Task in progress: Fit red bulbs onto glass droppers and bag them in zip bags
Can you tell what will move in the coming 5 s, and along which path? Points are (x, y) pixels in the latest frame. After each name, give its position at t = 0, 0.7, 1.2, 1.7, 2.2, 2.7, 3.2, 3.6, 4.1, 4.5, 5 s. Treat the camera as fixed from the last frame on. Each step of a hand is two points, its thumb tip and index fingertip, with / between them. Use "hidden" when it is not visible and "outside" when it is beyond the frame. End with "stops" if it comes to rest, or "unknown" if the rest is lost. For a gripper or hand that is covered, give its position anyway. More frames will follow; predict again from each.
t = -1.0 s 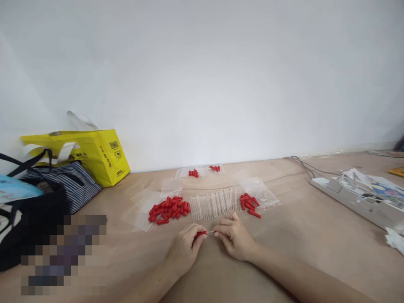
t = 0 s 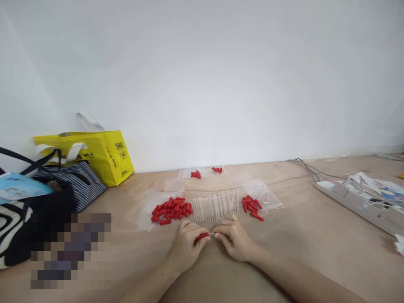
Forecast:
red rubber bulb: (203, 237) (202, 232) (233, 185) (243, 191) stops
glass dropper tube: (214, 234) (216, 231) (239, 194) (250, 196) (251, 198) stops
red rubber bulb: hidden hidden hidden hidden (245, 199) (230, 224) (228, 218) (221, 221) (218, 226) stops
glass dropper tube: hidden hidden hidden hidden hidden hidden (198, 210) (205, 224) (207, 227) (209, 230) (210, 227)
left hand: (209, 237)/(209, 240) (206, 232)/(208, 229) (196, 226)/(196, 225) (196, 227)/(197, 228) (197, 223)/(197, 226) (203, 201)/(198, 204) (202, 198)/(201, 201) (202, 226)/(206, 227) (206, 229)/(209, 230) (208, 230)/(210, 235) (208, 228)/(211, 230)
right hand: (217, 234)/(213, 239) (220, 234)/(216, 236) (240, 198)/(238, 193) (245, 196)/(245, 196) (238, 198)/(235, 200) (226, 226)/(224, 226) (226, 220)/(223, 220) (220, 224)/(215, 223) (216, 230)/(211, 229) (215, 232)/(214, 235) (215, 229)/(214, 230)

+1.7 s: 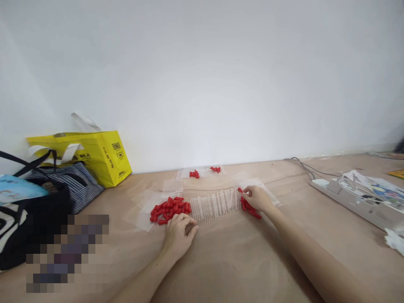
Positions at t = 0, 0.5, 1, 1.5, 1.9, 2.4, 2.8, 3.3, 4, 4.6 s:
red rubber bulb: hidden (243, 198) (228, 222) (226, 216) (220, 220) (216, 225) (217, 226) (219, 224) (220, 228) (220, 228)
glass dropper tube: hidden hidden hidden (197, 209) (203, 222) (206, 226) (208, 228) (209, 225) (209, 230) (208, 229)
left hand: (195, 226)/(195, 227) (195, 222)/(195, 225) (201, 200)/(196, 203) (200, 197)/(199, 201) (201, 224)/(205, 226) (205, 228)/(207, 229) (207, 229)/(209, 233) (207, 227)/(210, 228) (205, 231)/(207, 235) (205, 230)/(207, 235)
right hand: (243, 195)/(243, 195) (236, 197)/(233, 198) (224, 225)/(223, 224) (224, 219)/(222, 219) (218, 223)/(213, 222) (214, 228)/(210, 228) (214, 231)/(212, 233) (214, 227)/(213, 229) (216, 231)/(216, 233) (214, 231)/(215, 233)

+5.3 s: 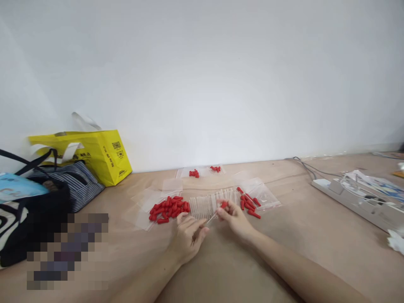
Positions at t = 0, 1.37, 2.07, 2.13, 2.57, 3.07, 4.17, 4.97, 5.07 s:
red rubber bulb: (224, 205) (239, 187) stops
glass dropper tube: (210, 219) (245, 201) hidden hidden hidden hidden hidden hidden hidden
red rubber bulb: hidden hidden (210, 230) (209, 231) (208, 232) (202, 221) (201, 226) (202, 231) (202, 231)
glass dropper tube: hidden hidden (223, 204) (223, 204) (222, 201) (218, 221) (213, 226) stops
left hand: (206, 227)/(209, 224) (205, 224)/(207, 226) (205, 231)/(208, 232) (204, 233)/(207, 233) (208, 233)/(211, 234) (202, 224)/(204, 222) (203, 226)/(205, 230) (205, 230)/(206, 234) (205, 230)/(206, 234)

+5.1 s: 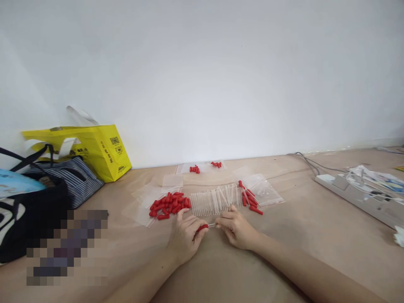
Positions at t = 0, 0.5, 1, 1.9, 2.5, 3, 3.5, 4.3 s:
red rubber bulb: (203, 227) (203, 227) (235, 179) (241, 183) (241, 183) (241, 183) (241, 183) hidden
glass dropper tube: (214, 225) (214, 224) (244, 186) (249, 193) hidden hidden hidden hidden
red rubber bulb: (256, 210) (256, 210) (256, 210) (259, 208) (214, 224) (214, 225) (204, 223) (202, 218)
glass dropper tube: hidden hidden hidden hidden (223, 201) (221, 196) (219, 192) (215, 218)
left hand: (206, 227)/(207, 231) (207, 228)/(207, 232) (204, 225)/(206, 214) (204, 227)/(207, 226) (207, 229)/(212, 229) (213, 226)/(216, 227) (203, 225)/(206, 223) (202, 220)/(207, 220)
right hand: (221, 225)/(216, 229) (220, 225)/(215, 229) (245, 190)/(246, 197) (263, 216)/(265, 216) (222, 202)/(222, 202) (220, 195)/(222, 193) (220, 194)/(221, 195) (223, 222)/(213, 220)

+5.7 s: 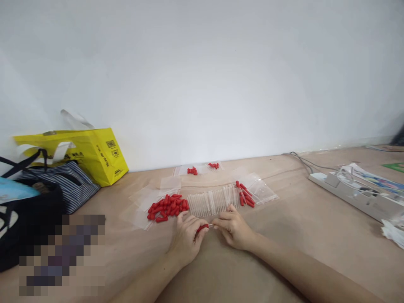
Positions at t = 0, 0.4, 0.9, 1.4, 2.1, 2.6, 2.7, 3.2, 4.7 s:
red rubber bulb: (203, 227) (202, 227) (203, 228) (244, 180) (244, 184) hidden hidden hidden hidden
glass dropper tube: (214, 225) (214, 224) (214, 226) (253, 186) hidden hidden hidden hidden hidden
red rubber bulb: hidden hidden hidden hidden hidden hidden hidden (249, 200) (208, 226)
left hand: (206, 227)/(208, 231) (207, 227)/(208, 230) (207, 228)/(208, 232) (203, 225)/(205, 214) (203, 226)/(205, 222) (204, 226)/(204, 225) (204, 225)/(204, 225) (204, 226)/(205, 225) (204, 228)/(210, 227)
right hand: (217, 225)/(212, 229) (217, 225)/(213, 229) (217, 227)/(213, 231) (249, 187)/(250, 194) (255, 203)/(257, 204) (258, 193)/(258, 197) (259, 192)/(260, 197) (251, 201)/(256, 203) (215, 195)/(217, 197)

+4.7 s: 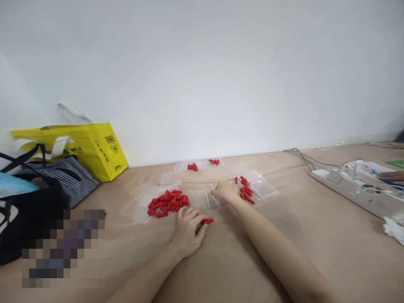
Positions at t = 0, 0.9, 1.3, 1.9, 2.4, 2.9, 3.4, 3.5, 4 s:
red rubber bulb: (208, 221) (205, 217) (204, 220) (204, 225) (205, 221) (215, 194) (249, 191) stops
glass dropper tube: (216, 195) (217, 218) (216, 220) (216, 222) (216, 219) (227, 198) (258, 192) (257, 192) hidden
left hand: (204, 224)/(210, 222) (206, 218)/(209, 217) (207, 221)/(210, 223) (210, 224)/(211, 227) (208, 222)/(210, 224) (206, 222)/(204, 202) (205, 223)/(206, 219) stops
right hand: (215, 192)/(217, 193) (223, 221)/(217, 221) (223, 221)/(215, 222) (223, 223)/(213, 226) (221, 219)/(220, 221) (233, 199)/(230, 201) (256, 186)/(257, 189) (253, 187)/(254, 190) (245, 189)/(248, 196)

